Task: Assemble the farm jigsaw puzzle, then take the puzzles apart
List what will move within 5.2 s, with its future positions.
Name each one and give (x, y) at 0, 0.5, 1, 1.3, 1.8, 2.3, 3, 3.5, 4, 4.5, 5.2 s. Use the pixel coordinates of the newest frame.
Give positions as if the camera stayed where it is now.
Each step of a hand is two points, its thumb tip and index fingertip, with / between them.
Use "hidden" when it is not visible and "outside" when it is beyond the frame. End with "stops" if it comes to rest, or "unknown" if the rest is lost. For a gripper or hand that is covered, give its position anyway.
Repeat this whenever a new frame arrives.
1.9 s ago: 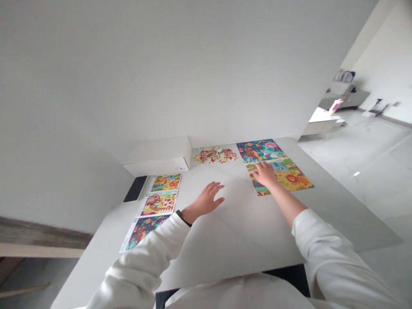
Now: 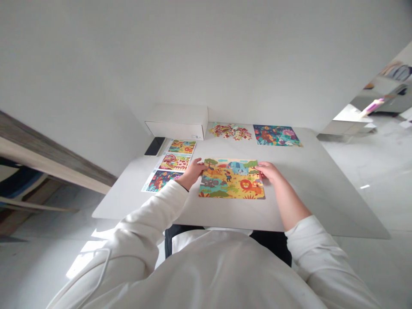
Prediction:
left hand: (208, 167)/(204, 158) (212, 164)/(209, 161) (210, 168)/(211, 158) (224, 174)/(225, 157) (222, 166)/(225, 164) (232, 163)/(234, 155) (223, 150)/(221, 147) (226, 176)/(227, 161) (225, 166)/(226, 165) (226, 158)/(227, 154) (232, 208)/(235, 190)
right hand: (252, 167)/(255, 166) (248, 167)/(249, 160) (246, 168)/(247, 162) (249, 162)/(251, 161) (244, 161)/(244, 157) (220, 168)/(219, 151) (191, 209)/(173, 202) (247, 170)/(250, 163) (247, 166)/(248, 166) (237, 162)/(241, 163) (241, 190)/(238, 182)

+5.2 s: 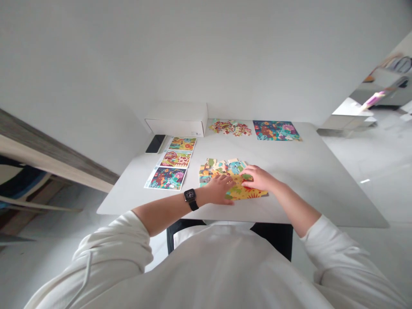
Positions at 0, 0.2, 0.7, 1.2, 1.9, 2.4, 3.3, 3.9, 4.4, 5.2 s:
yellow safari animal jigsaw puzzle: (230, 179) (229, 178) (227, 175) (227, 173) (229, 172) (229, 171) (230, 170) (229, 170) (224, 170) (229, 169)
left hand: (233, 202)/(236, 185) (231, 197)/(234, 188) (225, 189)/(229, 173) (223, 188)/(224, 181) (220, 185)/(221, 169) (217, 184)/(218, 182) (227, 181)/(230, 173) (209, 176)/(209, 162) (205, 167)/(208, 160) (218, 178)/(224, 172)
right hand: (242, 184)/(239, 177) (240, 203)/(236, 188) (245, 173)/(239, 173) (238, 186)/(232, 175) (246, 181)/(242, 176) (253, 192)/(247, 189) (255, 184)/(251, 183) (252, 179)/(253, 179) (233, 173)/(231, 167) (238, 168)/(236, 160)

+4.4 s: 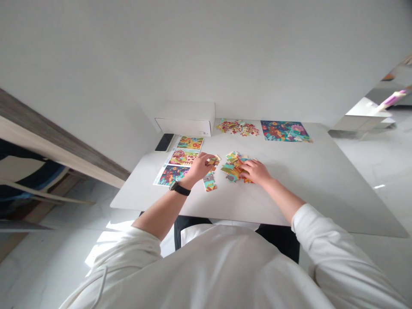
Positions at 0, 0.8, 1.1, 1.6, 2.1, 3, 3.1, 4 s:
yellow safari animal jigsaw puzzle: (231, 169) (236, 168) (232, 170) (237, 171) (237, 171) (245, 170) (244, 171) (241, 171)
left hand: (212, 166)/(215, 159) (224, 178)/(231, 171) (215, 189)/(216, 172) (219, 180)/(227, 170) (218, 169)/(218, 160) (236, 182)/(237, 169) (234, 187)/(236, 172) (239, 188)/(244, 173)
right hand: (240, 173)/(238, 167) (245, 168)/(243, 160) (235, 176)/(235, 172) (236, 167)/(237, 160) (240, 156)/(242, 158) (256, 174)/(260, 166) (255, 176)/(259, 169) (253, 165)/(253, 159)

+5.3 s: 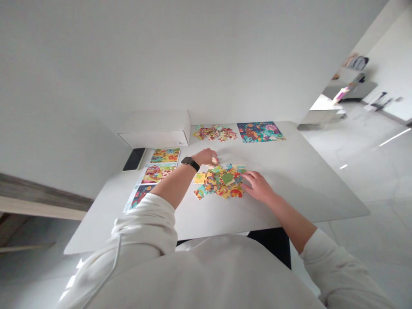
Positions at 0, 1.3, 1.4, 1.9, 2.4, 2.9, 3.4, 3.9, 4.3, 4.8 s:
yellow safari animal jigsaw puzzle: (221, 181) (206, 163) (204, 159) (204, 156) (205, 157) (201, 154) stops
left hand: (213, 165)/(216, 159) (202, 173)/(202, 157) (200, 168)/(200, 153) (202, 164)/(201, 151) (207, 147)/(206, 141) (215, 148)/(216, 143) (279, 194)/(302, 187) (295, 213)/(320, 204) (293, 174)/(310, 173) (300, 185)/(324, 188)
right hand: (241, 184)/(238, 176) (211, 173)/(211, 156) (209, 169)/(210, 153) (207, 168)/(207, 150) (209, 169)/(209, 152) (214, 159)/(214, 148) (223, 144)/(220, 139) (259, 131)/(259, 128) (258, 130)/(259, 126) (253, 138)/(256, 133)

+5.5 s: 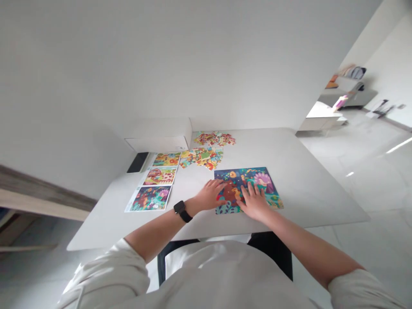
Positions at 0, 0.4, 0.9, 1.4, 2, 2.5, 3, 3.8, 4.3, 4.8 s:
dark blue jigsaw puzzle: (246, 190) (218, 192) (219, 192) (220, 192) (220, 192) (220, 192) (220, 193) stops
left hand: (226, 203)/(228, 186) (195, 205)/(194, 192) (188, 176)/(184, 174) (198, 180)/(194, 177) (194, 180)/(194, 171) (206, 183)/(208, 169) (208, 173)/(208, 170) (206, 171)/(207, 167) (205, 169)/(204, 167) (205, 182)/(206, 176)
right hand: (236, 200)/(240, 187) (234, 181)/(232, 173) (247, 173)/(248, 170) (237, 176)/(236, 176) (242, 176)/(240, 171) (238, 178)/(240, 175) (229, 176)/(228, 169) (223, 174)/(227, 170) (222, 170)/(220, 166) (217, 184)/(215, 175)

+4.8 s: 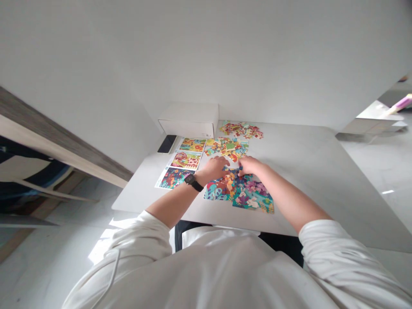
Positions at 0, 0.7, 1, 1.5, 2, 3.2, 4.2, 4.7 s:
dark blue jigsaw puzzle: (239, 188) (239, 188) (239, 188) (240, 186) (241, 186) (242, 183) stops
left hand: (228, 172)/(229, 167) (232, 170)/(230, 166) (230, 172)/(228, 159) (236, 179)/(240, 171) (243, 200)/(246, 188) (246, 178)/(246, 179) (242, 188)/(245, 190) (240, 193)/(241, 186)
right hand: (238, 176)/(238, 167) (243, 171)/(244, 169) (240, 177)/(240, 171) (241, 185)/(240, 180) (280, 192)/(280, 190) (260, 198)/(254, 191) (260, 182)/(260, 174) (273, 167)/(270, 168)

